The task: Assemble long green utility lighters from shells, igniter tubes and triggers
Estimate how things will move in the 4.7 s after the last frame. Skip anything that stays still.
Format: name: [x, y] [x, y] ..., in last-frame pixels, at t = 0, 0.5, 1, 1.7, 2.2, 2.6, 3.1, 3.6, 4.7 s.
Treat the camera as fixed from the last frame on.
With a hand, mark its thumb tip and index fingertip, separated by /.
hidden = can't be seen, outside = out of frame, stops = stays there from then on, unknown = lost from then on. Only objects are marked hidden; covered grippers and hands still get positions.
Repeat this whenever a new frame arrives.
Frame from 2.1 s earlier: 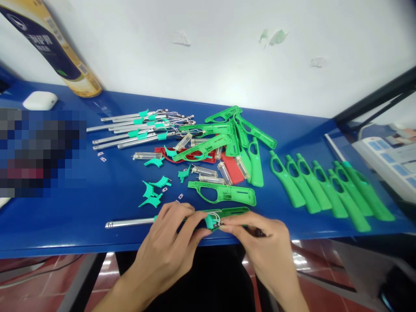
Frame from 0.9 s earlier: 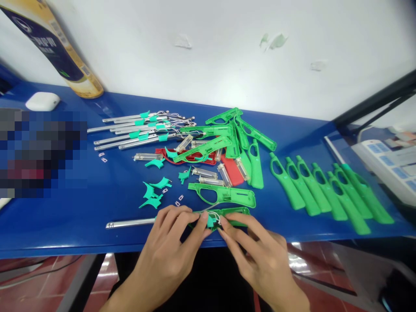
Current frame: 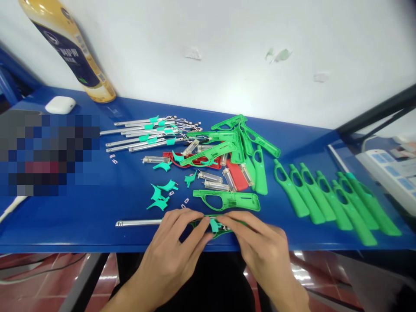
green lighter body with metal igniter tube: [207, 224] [207, 225] [203, 227] [203, 227] [203, 227] [203, 227] [203, 227] [203, 227] [218, 224]
clear plastic fuel tank: [217, 185] [217, 185] [215, 185] [228, 184] [246, 220] [214, 238] [206, 245] [223, 250] [243, 222]
small dark-handled screwdriver: hidden hidden hidden hidden [276, 247] hidden hidden hidden [266, 243]
left hand: [203, 231]/[210, 220] [203, 231]/[212, 222] [179, 204]/[187, 197] [182, 195]/[186, 200] [186, 212]/[193, 217] [192, 225]/[191, 228] [195, 234]/[183, 257] [200, 240]/[198, 245] [208, 218]/[222, 213]
right hand: [241, 224]/[218, 219] [243, 226]/[225, 215] [225, 189]/[221, 187] [228, 188]/[227, 183] [235, 226]/[232, 225] [218, 238]/[214, 234] [224, 247]/[206, 239] [237, 255]/[223, 246] [246, 225]/[234, 215]

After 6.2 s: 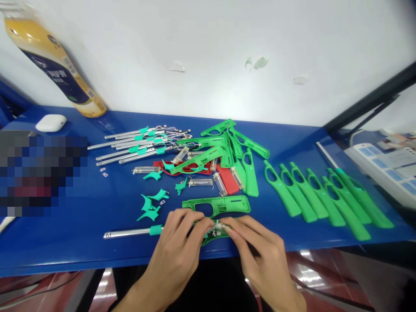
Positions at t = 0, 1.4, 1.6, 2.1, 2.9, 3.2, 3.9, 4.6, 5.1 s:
green lighter body with metal igniter tube: [208, 231] [207, 230] [204, 230] [204, 231] [205, 230] [204, 230] [202, 231] [195, 237] [195, 237]
green half shell with ribbed interior: [217, 205] [217, 205] [217, 205] [217, 205] [217, 205] [217, 205] [216, 204] [223, 226] [226, 228]
left hand: [201, 229]/[211, 223] [202, 232]/[212, 223] [200, 235]/[205, 219] [200, 237]/[204, 225] [194, 238]/[209, 228] [184, 238]/[215, 231] [186, 243]/[214, 231] [183, 235]/[191, 213] [172, 237]/[190, 221]
right hand: [231, 231]/[217, 219] [229, 229]/[219, 221] [231, 227]/[225, 223] [233, 227]/[226, 221] [237, 230]/[219, 223] [236, 230]/[217, 220] [251, 213]/[234, 204] [271, 228]/[250, 229] [269, 229]/[253, 231]

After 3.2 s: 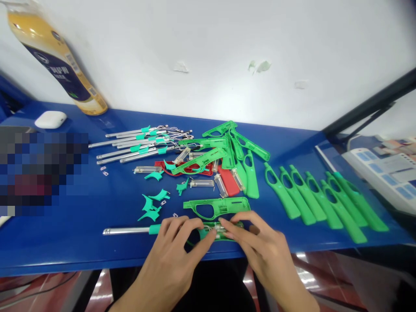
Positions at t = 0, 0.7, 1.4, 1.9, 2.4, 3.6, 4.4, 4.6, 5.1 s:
green lighter body with metal igniter tube: [205, 231] [204, 232] [198, 238] [198, 238] [198, 238] [198, 238] [198, 238] [198, 238] [192, 238]
green half shell with ribbed interior: [218, 206] [217, 205] [224, 227] [228, 229] [205, 206] [216, 207] stops
smooth green cover shell: [251, 176] [251, 176] [251, 176] [251, 176] [251, 176] [251, 177] [262, 203] [221, 229] [211, 235]
left hand: [185, 239]/[216, 232] [187, 243]/[215, 232] [185, 236]/[193, 213] [174, 237]/[192, 222] [163, 218]/[183, 206] [167, 211]/[197, 205] [166, 221]/[185, 205] [156, 229]/[172, 207] [163, 236]/[184, 229]
right hand: [237, 231]/[218, 221] [252, 214]/[235, 205] [272, 230]/[251, 231] [270, 231]/[255, 233] [268, 200]/[266, 194] [262, 190]/[265, 171] [263, 244]/[256, 218] [246, 238]/[234, 222] [234, 237]/[223, 227]

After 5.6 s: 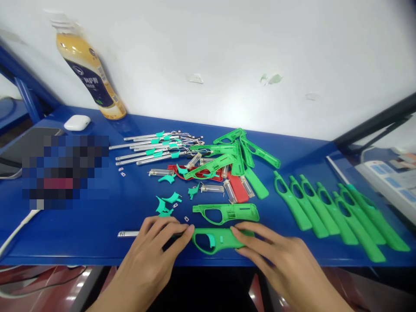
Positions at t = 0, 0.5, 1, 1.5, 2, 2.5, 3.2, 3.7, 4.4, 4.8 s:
green lighter body with metal igniter tube: [205, 239] [205, 239] [206, 256] [204, 252] [203, 250] [204, 251] [209, 243] [207, 243] [208, 247] [205, 246]
smooth green cover shell: [222, 238] [223, 238] [225, 257] [222, 253] [217, 254] [220, 254] [228, 244] [226, 244] [226, 249] [224, 248]
small dark-handled screwdriver: hidden hidden hidden hidden [304, 254] [295, 246] hidden hidden hidden hidden
left hand: [172, 236]/[196, 230] [168, 245]/[194, 232] [174, 257]/[196, 242] [176, 244]/[197, 241] [182, 249]/[200, 236] [191, 245]/[202, 236] [183, 244]/[202, 229] [174, 243]/[198, 232] [179, 245]/[204, 238] [187, 250]/[199, 228]
right hand: [246, 244]/[230, 234] [249, 250]/[230, 235] [247, 262]/[234, 243] [245, 258]/[233, 242] [236, 264]/[232, 245] [232, 258]/[229, 243] [240, 250]/[234, 237] [235, 256]/[228, 228] [245, 255]/[234, 241] [245, 253]/[236, 239]

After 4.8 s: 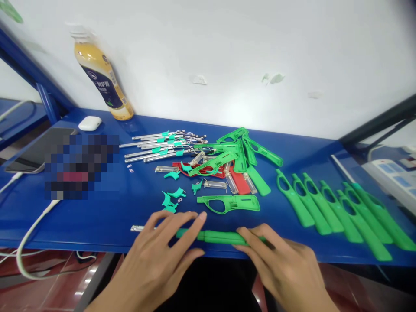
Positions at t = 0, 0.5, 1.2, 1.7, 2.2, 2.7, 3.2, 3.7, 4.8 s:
green lighter body with metal igniter tube: [208, 237] [211, 247] [219, 273] [213, 261] [197, 241] [197, 239] [193, 239] [188, 239] [187, 241]
smooth green cover shell: [226, 237] [228, 250] [239, 279] [239, 266] [216, 241] [216, 241] [211, 238] [207, 240] hidden
small dark-handled screwdriver: hidden [324, 249] hidden hidden hidden hidden [284, 199] hidden hidden
left hand: [190, 239]/[202, 220] [185, 253]/[203, 238] [193, 278]/[210, 260] [173, 252]/[200, 243] [169, 237]/[189, 221] [196, 250]/[212, 238] [187, 246]/[204, 233] [173, 243]/[205, 230] [200, 246]/[208, 225]
right hand: [246, 244]/[238, 232] [251, 265]/[235, 244] [236, 286]/[228, 284] [257, 239]/[250, 228] [279, 212]/[264, 193] [232, 190]/[229, 187] [230, 186]/[229, 190] [238, 189]/[234, 189] [245, 196]/[241, 196]

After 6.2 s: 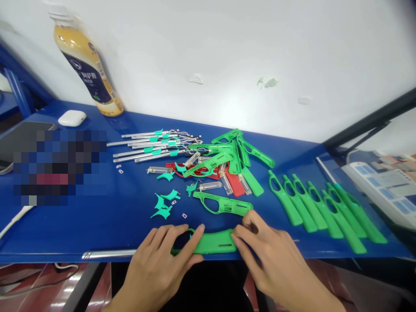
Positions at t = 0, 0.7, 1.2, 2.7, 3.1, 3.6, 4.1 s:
small dark-handled screwdriver: hidden [294, 243] hidden [246, 239] [240, 241] [246, 232] [245, 235]
right hand: [238, 237]/[237, 243] [238, 236]/[234, 241] [245, 239]/[246, 247] [283, 220]/[286, 273] [308, 265]/[266, 289] [289, 237]/[279, 249] [284, 239]/[275, 256]

